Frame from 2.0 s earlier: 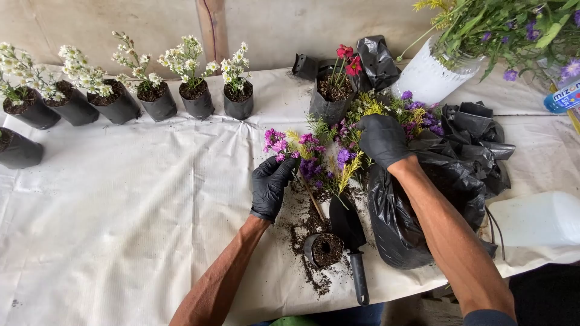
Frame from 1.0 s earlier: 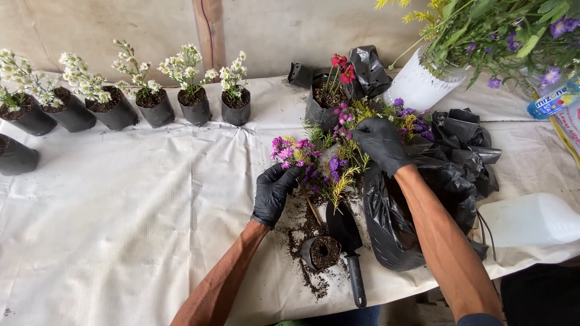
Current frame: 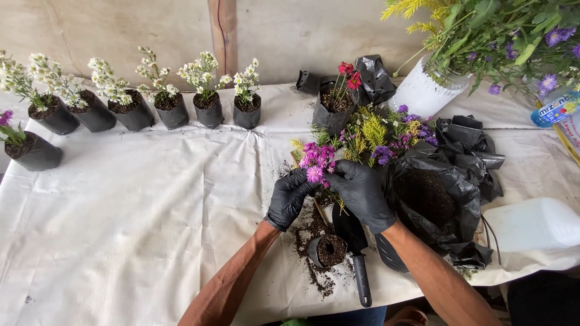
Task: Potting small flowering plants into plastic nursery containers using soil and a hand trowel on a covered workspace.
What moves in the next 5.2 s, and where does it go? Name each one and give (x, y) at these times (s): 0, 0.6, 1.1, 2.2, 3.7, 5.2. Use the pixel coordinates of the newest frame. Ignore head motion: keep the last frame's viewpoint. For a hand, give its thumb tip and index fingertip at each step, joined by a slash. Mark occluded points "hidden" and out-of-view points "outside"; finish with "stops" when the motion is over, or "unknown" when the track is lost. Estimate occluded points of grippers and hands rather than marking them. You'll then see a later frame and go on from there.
pink flower bunch: (317, 163) (327, 163) (349, 152) (345, 166) (342, 246) (361, 245)
black plastic nursery pot: (327, 251) (327, 251) (327, 251) (327, 251) (327, 251) (333, 272)
left hand: (321, 181)/(322, 174) (321, 186)/(317, 168) (327, 188)/(333, 190) (332, 188)/(334, 189) (329, 249)/(345, 230) (337, 267)/(320, 227)
right hand: (326, 173)/(326, 171) (315, 172)/(316, 166) (336, 169)/(340, 164) (331, 186)/(338, 173) (330, 258)/(333, 228) (366, 252)/(370, 237)

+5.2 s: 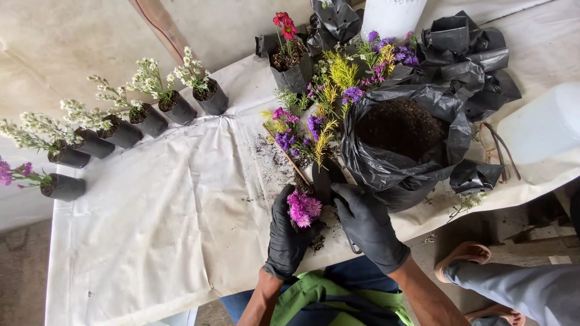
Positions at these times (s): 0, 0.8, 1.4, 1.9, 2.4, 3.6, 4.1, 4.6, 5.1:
pink flower bunch: (304, 208) (304, 208) (304, 208) (304, 208) (304, 208) (304, 208) (304, 208) (304, 208) (302, 194)
black plastic nursery pot: (310, 226) (309, 224) (307, 213) (307, 208) (305, 209) (307, 211) (305, 212) (301, 218) (311, 217)
thin wooden stick: (287, 156) (284, 149) (282, 134) (350, 152) (341, 163) (360, 172) (354, 171) (395, 198) (361, 197)
left hand: (319, 222)/(289, 188) (307, 229)/(278, 187) (298, 203)/(293, 193) (295, 194)/(289, 185) (293, 193)/(290, 182) (292, 191)/(290, 183) (290, 192)/(289, 182) (278, 215)/(272, 197) (328, 215)/(281, 187)
right hand: (336, 201)/(333, 186) (294, 156)/(298, 152) (293, 160)/(293, 151) (332, 171)/(331, 167) (324, 178)/(323, 178) (331, 181)/(331, 178) (328, 185)/(326, 184) (365, 202)/(370, 190) (330, 203)/(333, 199)

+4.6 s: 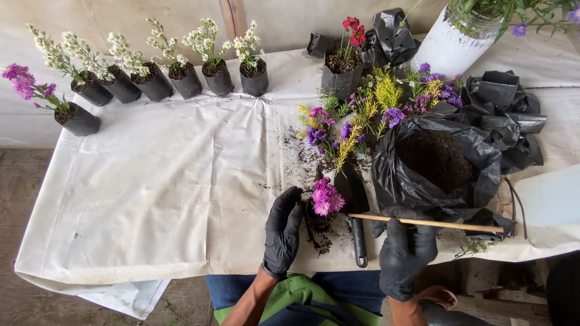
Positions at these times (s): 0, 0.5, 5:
pink flower bunch: (326, 197) (326, 194) (84, 85)
black plastic nursery pot: (319, 217) (324, 220) (116, 112)
thin wooden stick: (424, 223) (384, 213) (346, 226)
left hand: (298, 209)/(295, 190) (341, 223)/(305, 183) (290, 148)/(289, 129)
right hand: (394, 218)/(401, 209) (352, 211)/(356, 207) (324, 222)/(322, 219)

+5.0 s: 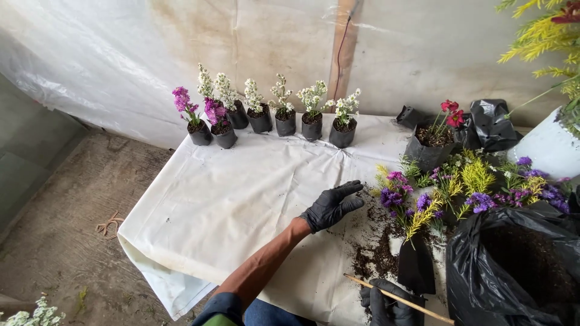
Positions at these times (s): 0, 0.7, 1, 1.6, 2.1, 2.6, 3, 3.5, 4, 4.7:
thin wooden stick: (399, 300) (385, 251) (379, 247) (369, 260) stops
black plastic nursery pot: hidden outside outside outside outside outside (496, 175) (382, 204) (382, 203) (379, 207)
left hand: (361, 202)/(363, 184) (362, 172)/(370, 187) (366, 178)/(370, 194) (376, 192)/(361, 207) (377, 184)/(375, 198) (375, 184)/(374, 197) (387, 195)/(400, 190) (370, 188)/(395, 191) (376, 195)/(397, 193) (374, 193)/(394, 204)
right hand: (375, 287)/(374, 282) (374, 262)/(398, 238) (370, 255)/(381, 233) (436, 261)/(440, 242) outside outside (502, 195)/(505, 189) (398, 221)/(389, 206) (385, 207)/(385, 179) (367, 228)/(375, 209)

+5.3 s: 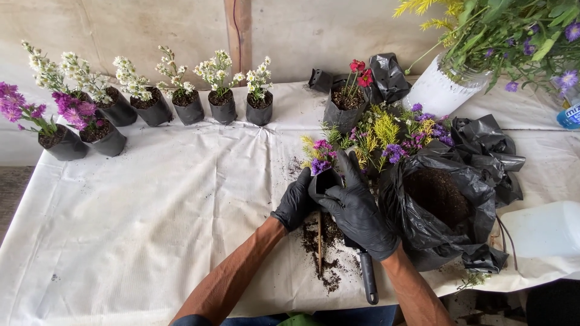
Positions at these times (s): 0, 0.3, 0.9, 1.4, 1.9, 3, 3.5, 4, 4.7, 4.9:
black plastic nursery pot: (324, 187) (316, 204) (330, 224) (332, 228) (329, 229) (330, 233) (333, 228) stops
black hand trowel: (366, 264) (366, 264) (366, 264) (363, 239) (373, 236) (377, 230) (500, 225) (461, 211) (504, 215) (505, 213)
left hand: (315, 168)/(328, 179) (316, 176)/(314, 165) (332, 220)/(334, 212) (325, 215)/(330, 216) (333, 217)/(330, 209) (333, 216)/(340, 214) (333, 217)/(340, 215) (335, 217)/(339, 212) (336, 247)/(343, 190) (333, 247)/(339, 192)
right hand: (316, 200)/(320, 195) (309, 222)/(304, 196) (342, 242)/(336, 231) (376, 267)/(358, 251) (380, 267)/(369, 250) (365, 235)/(374, 231) (499, 231)/(511, 231) (459, 221)/(463, 207) (498, 206)/(508, 214) (502, 206)/(508, 216)

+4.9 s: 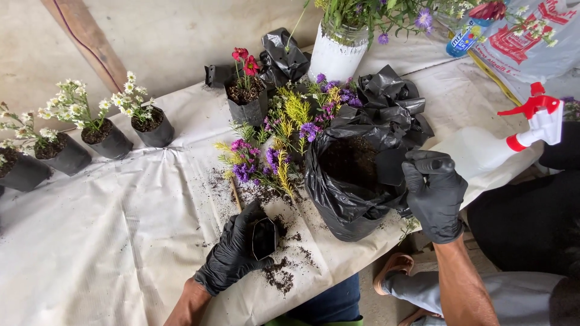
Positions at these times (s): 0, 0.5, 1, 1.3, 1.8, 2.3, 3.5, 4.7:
black hand trowel: (405, 167) (399, 167) (399, 168) (410, 165) (401, 173) (390, 172) (359, 226) (271, 223)
left hand: (275, 250)/(263, 192) (275, 256)/(257, 202) (280, 255)/(260, 204) (277, 254)/(259, 203) (277, 254)/(261, 204) (278, 251)/(255, 202) (282, 251)/(257, 201) (282, 258)/(261, 196)
right hand: (407, 156)/(414, 165) (402, 152)/(404, 163) (398, 152)/(400, 156) (414, 149)/(414, 159) (408, 173)/(417, 165) (394, 171)/(394, 166) (381, 227)/(385, 225) (266, 218)/(268, 219)

